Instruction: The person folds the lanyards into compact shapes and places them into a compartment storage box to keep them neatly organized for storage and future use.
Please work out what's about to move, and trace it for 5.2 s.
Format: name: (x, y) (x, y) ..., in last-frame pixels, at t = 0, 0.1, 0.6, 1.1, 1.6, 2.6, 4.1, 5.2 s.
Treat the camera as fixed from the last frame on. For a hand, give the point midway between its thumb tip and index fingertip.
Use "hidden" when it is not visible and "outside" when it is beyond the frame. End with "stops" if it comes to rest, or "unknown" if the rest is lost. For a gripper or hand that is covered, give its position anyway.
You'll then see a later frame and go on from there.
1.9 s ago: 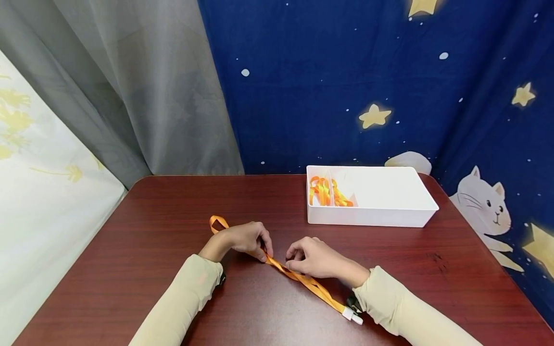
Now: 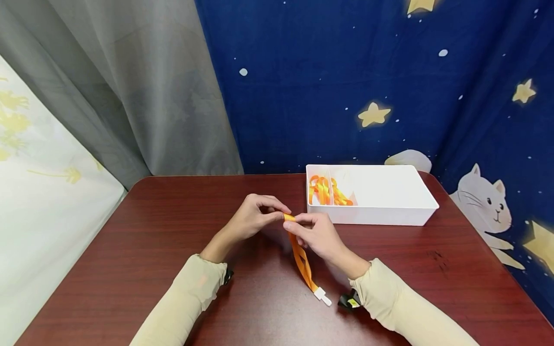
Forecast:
orange lanyard with white clip: (293, 231) (292, 231) (292, 231) (294, 227) (293, 224) (299, 218) (303, 209) (305, 207)
left hand: (282, 214) (282, 213) (284, 212) (284, 214) (289, 209) (293, 216) (303, 225) (301, 218)
right hand: (281, 227) (281, 226) (283, 225) (283, 215) (284, 208) (291, 202) (292, 187) (299, 181)

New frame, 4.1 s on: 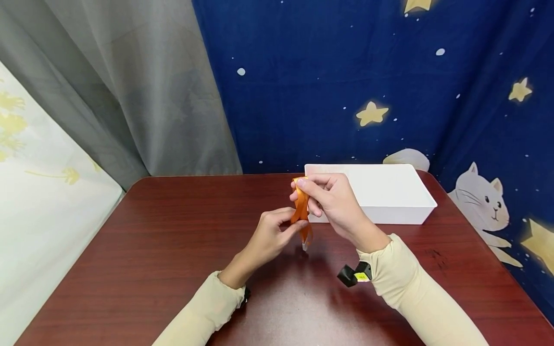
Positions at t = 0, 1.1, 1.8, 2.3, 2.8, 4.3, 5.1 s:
orange lanyard with white clip: (301, 209) (304, 207) (303, 209) (294, 212) (289, 204) (281, 206) (281, 200)
left hand: (302, 225) (299, 217) (302, 226) (295, 225) (283, 210) (268, 183) (273, 179)
right hand: (291, 186) (298, 180) (296, 181) (283, 203) (288, 206) (286, 220) (279, 225)

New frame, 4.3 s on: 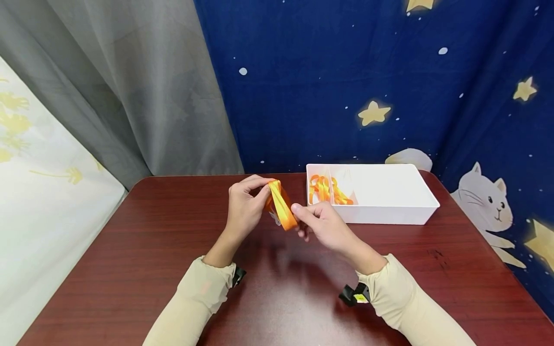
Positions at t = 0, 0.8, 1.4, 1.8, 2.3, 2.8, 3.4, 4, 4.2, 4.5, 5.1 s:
orange lanyard with white clip: (282, 206) (282, 199) (282, 192) (285, 192) (285, 191) (284, 191) (283, 197) (285, 194) stops
left hand: (269, 182) (274, 179) (272, 171) (276, 171) (274, 169) (271, 167) (271, 182) (268, 187) (268, 190) (270, 190) (281, 185)
right hand: (287, 220) (280, 225) (278, 220) (275, 211) (280, 211) (280, 213) (282, 219) (282, 215) (282, 212) (285, 208) (287, 211)

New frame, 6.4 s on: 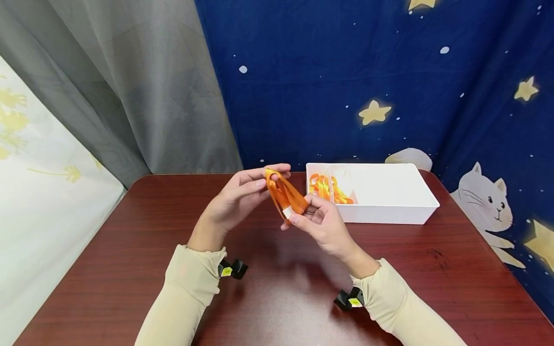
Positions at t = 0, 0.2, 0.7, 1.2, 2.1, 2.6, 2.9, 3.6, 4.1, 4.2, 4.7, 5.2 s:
orange lanyard with white clip: (286, 197) (290, 193) (296, 198) (292, 198) (288, 201) (292, 209) (294, 211) (301, 205) (307, 199) (308, 198) (307, 196) (303, 195)
left hand: (271, 179) (274, 180) (287, 197) (284, 186) (268, 186) (277, 193) (282, 199) (290, 200) (295, 197) (294, 198) stops
right hand: (286, 214) (286, 210) (292, 209) (285, 214) (292, 224) (291, 234) (295, 233) (297, 221) (303, 210) (304, 207) (306, 202) (300, 200)

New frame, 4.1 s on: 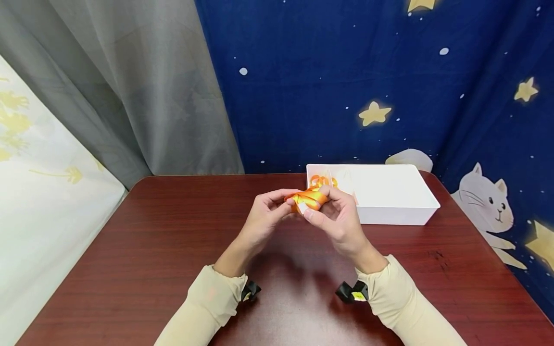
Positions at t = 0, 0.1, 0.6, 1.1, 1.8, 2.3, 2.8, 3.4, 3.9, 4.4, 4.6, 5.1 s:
orange lanyard with white clip: (307, 200) (308, 199) (307, 196) (303, 196) (302, 197) (295, 201) (295, 200) (291, 197) (293, 195) (297, 191) stops
left hand: (295, 198) (294, 199) (299, 203) (297, 202) (299, 206) (294, 205) (289, 208) (284, 201) (283, 198) (286, 195) stops
right hand: (303, 210) (304, 208) (305, 203) (300, 201) (297, 204) (298, 200) (296, 198) (294, 202) (298, 198) (300, 192) stops

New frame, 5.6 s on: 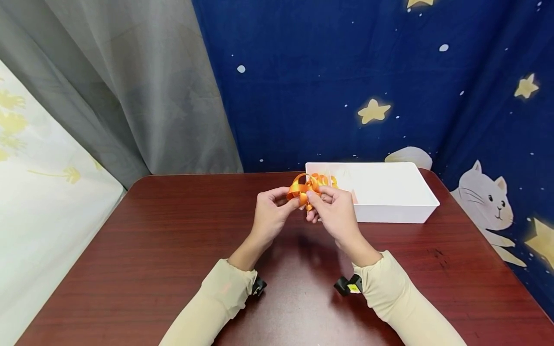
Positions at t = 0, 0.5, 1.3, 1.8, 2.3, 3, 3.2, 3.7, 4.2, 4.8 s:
orange lanyard with white clip: (304, 190) (309, 192) (314, 190) (323, 190) (338, 188) (362, 180) (365, 179) (365, 183) (363, 186) (362, 189)
right hand: (302, 191) (304, 193) (309, 193) (323, 187) (339, 185) (360, 177) (363, 178) (367, 181) (367, 187) (367, 191)

